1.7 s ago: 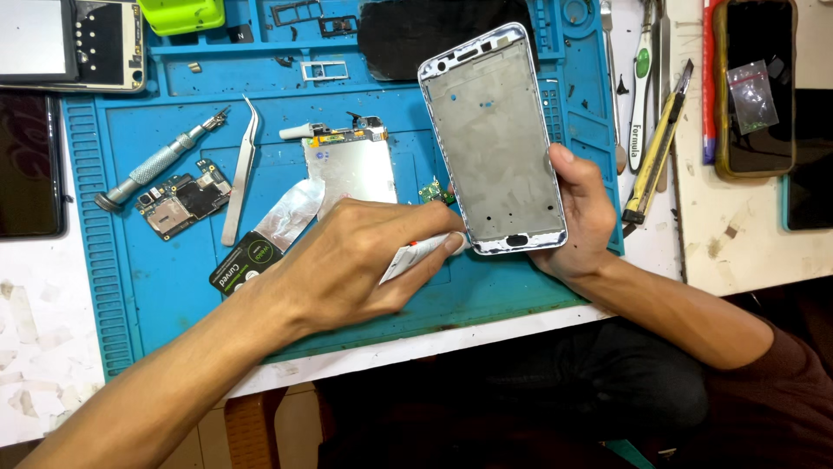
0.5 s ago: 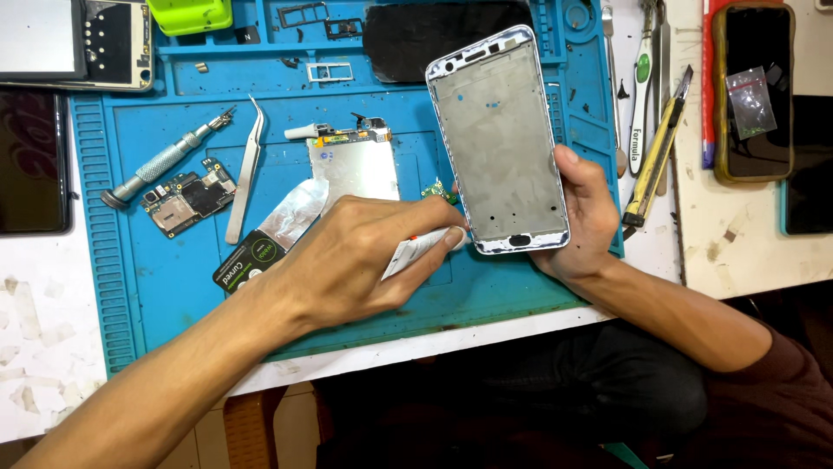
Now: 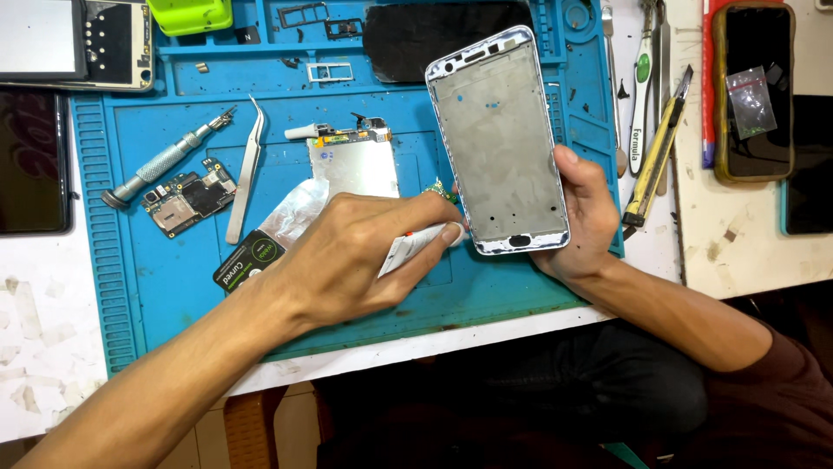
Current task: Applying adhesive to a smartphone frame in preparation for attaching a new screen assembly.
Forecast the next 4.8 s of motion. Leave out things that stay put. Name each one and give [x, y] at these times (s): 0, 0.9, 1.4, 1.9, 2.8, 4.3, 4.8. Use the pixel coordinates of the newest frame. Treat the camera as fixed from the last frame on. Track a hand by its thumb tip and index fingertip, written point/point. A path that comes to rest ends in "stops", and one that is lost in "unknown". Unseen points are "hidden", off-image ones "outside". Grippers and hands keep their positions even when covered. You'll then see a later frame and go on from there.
left hand: [452, 237]/[454, 228] [454, 241]/[457, 230] [452, 238]/[456, 226] [450, 235]/[449, 226] [449, 230]/[447, 224] [444, 221]/[443, 209] [445, 224]/[443, 218]
right hand: [565, 149]/[512, 147] [565, 149]/[522, 160] [564, 150]/[515, 151] [564, 149]/[521, 157] [565, 151]/[523, 155] [564, 149]/[522, 159] [563, 150]/[516, 153]

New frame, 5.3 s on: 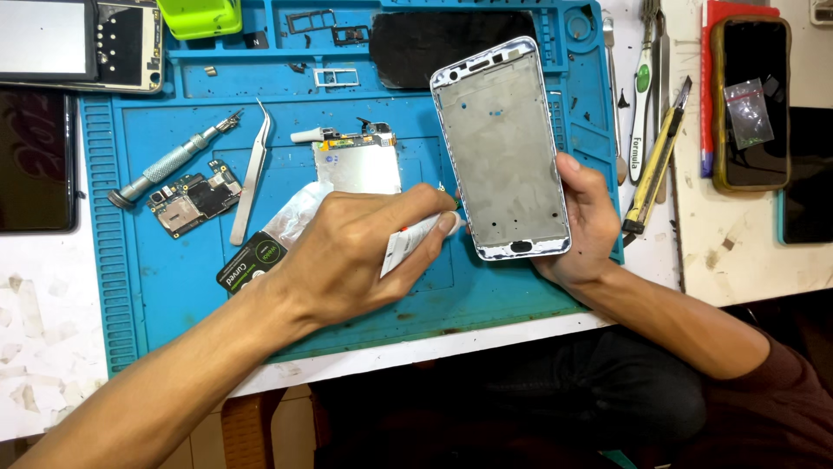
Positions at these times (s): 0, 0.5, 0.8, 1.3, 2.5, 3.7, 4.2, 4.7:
white smartphone frame: [500, 150] [500, 149] [500, 150] [501, 150] [498, 149] [504, 138] [512, 101] [508, 110]
white adhesive tube: [414, 240] [408, 233] [406, 231] [408, 232] [401, 220] [370, 199] [338, 171] [335, 167]
left hand: [448, 225]/[447, 216] [442, 217]/[443, 211] [440, 213]/[441, 207] [442, 215]/[443, 210] [433, 203]/[437, 198] [419, 207]/[433, 216] [387, 173]/[406, 174] [386, 163]/[401, 164]
right hand: [568, 157]/[528, 166] [567, 156]/[523, 165] [568, 158]/[531, 172] [565, 157]/[514, 155] [562, 156]/[503, 143] [553, 146]/[517, 100] [511, 163]/[531, 89] [480, 197]/[522, 110]

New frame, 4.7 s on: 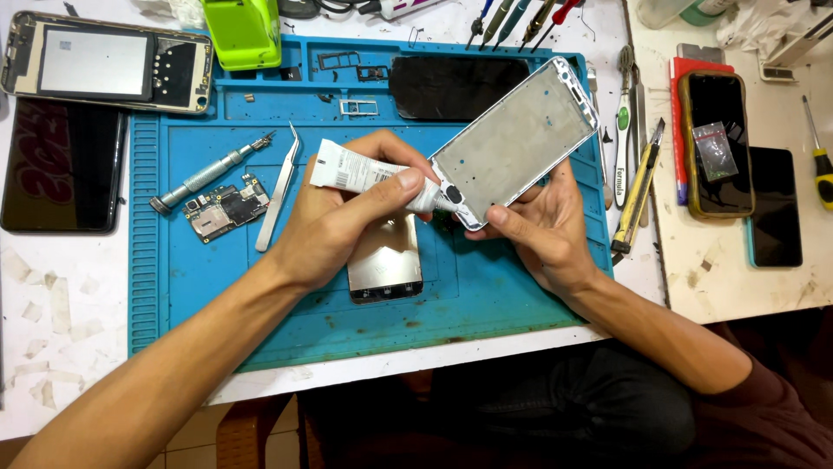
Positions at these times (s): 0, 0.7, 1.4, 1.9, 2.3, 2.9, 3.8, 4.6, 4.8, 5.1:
white smartphone frame: [514, 142] [517, 144] [536, 145] stops
white adhesive tube: [375, 180] [370, 173] [409, 204] [423, 220] stops
left hand: [420, 177]/[429, 180] [410, 173]/[424, 176] [449, 194]/[449, 193] [461, 212]/[463, 202] [461, 213]/[464, 203] [466, 213]/[468, 202] [467, 212]/[466, 207] [461, 210]/[462, 202] stops
right hand: [490, 216]/[525, 143] [486, 215]/[513, 155] [492, 205]/[504, 167] [487, 209]/[483, 188] [489, 207]/[490, 179] [488, 208]/[485, 186] [488, 208]/[489, 181] stops

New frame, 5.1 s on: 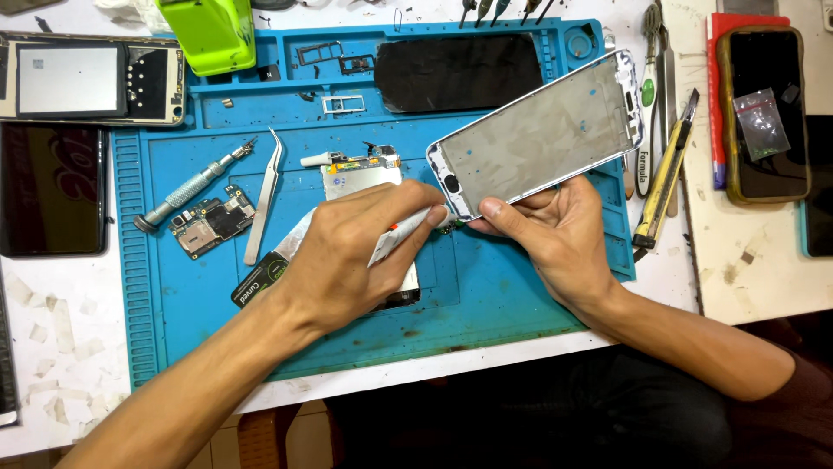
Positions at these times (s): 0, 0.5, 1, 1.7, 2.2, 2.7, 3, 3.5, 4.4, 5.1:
white adhesive tube: [402, 232] [405, 232] [390, 217] [368, 207] [365, 204] [387, 206] [386, 202] [393, 206] [385, 205] [390, 220]
left hand: [442, 217]/[443, 211] [446, 218]/[444, 212] [437, 204]/[433, 207] [375, 178]/[416, 226] [385, 173]/[426, 218] [423, 191]/[429, 207] [414, 182]/[421, 196] [421, 189]/[428, 203] [416, 191]/[420, 186] [431, 199]/[395, 217]

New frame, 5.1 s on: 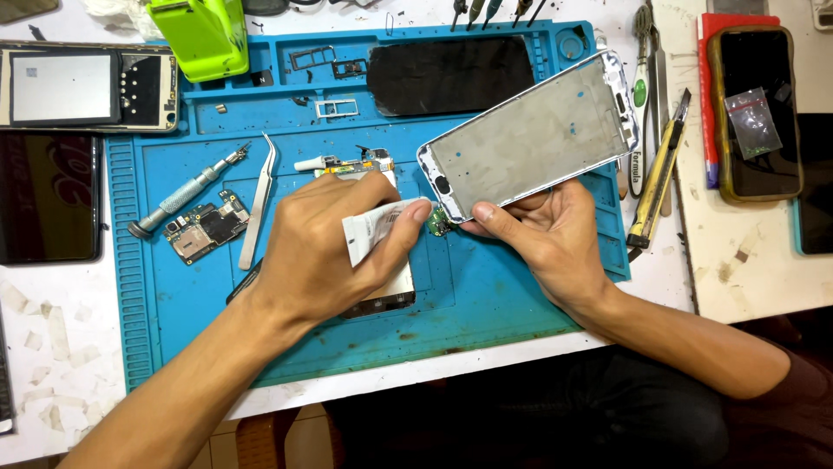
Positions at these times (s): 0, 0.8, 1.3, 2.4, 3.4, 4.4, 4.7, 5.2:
white adhesive tube: [381, 225] [385, 230] [385, 231] [381, 230] [368, 218] [358, 208] [359, 210] [355, 214]
left hand: [421, 203]/[387, 222] [417, 208]/[391, 228] [418, 210]/[392, 233] [414, 207]/[391, 228] [399, 190]/[383, 211] [387, 178]/[376, 194] [390, 181]/[378, 199] [386, 181]/[375, 208]

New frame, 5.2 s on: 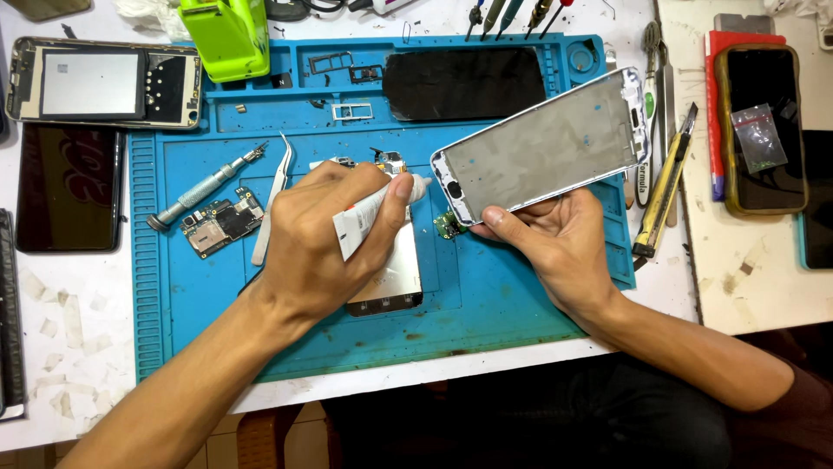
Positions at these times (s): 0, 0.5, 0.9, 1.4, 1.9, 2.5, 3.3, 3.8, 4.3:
white smartphone frame: [541, 146] [539, 146] [538, 146] [537, 146] [521, 134] [514, 140] [512, 156] [507, 183] [517, 176]
white adhesive tube: [372, 214] [376, 210] [374, 212] [324, 151] [336, 171] [316, 151] [326, 161] [338, 166] [364, 187]
left hand: [403, 182]/[391, 209] [408, 183]/[395, 201] [408, 185]/[387, 219] [330, 118]/[358, 155] [347, 141]/[374, 182] [326, 117]/[353, 176] [342, 135]/[355, 174] [364, 146]/[368, 190] [399, 169]/[392, 199]
right hand: [487, 214]/[493, 183] [486, 216]/[490, 185] [485, 216]/[489, 184] [495, 224]/[535, 152] [585, 227]/[523, 143] [656, 161]/[513, 134] [636, 160]/[533, 120] [581, 157]/[480, 149] [599, 159]/[499, 135]

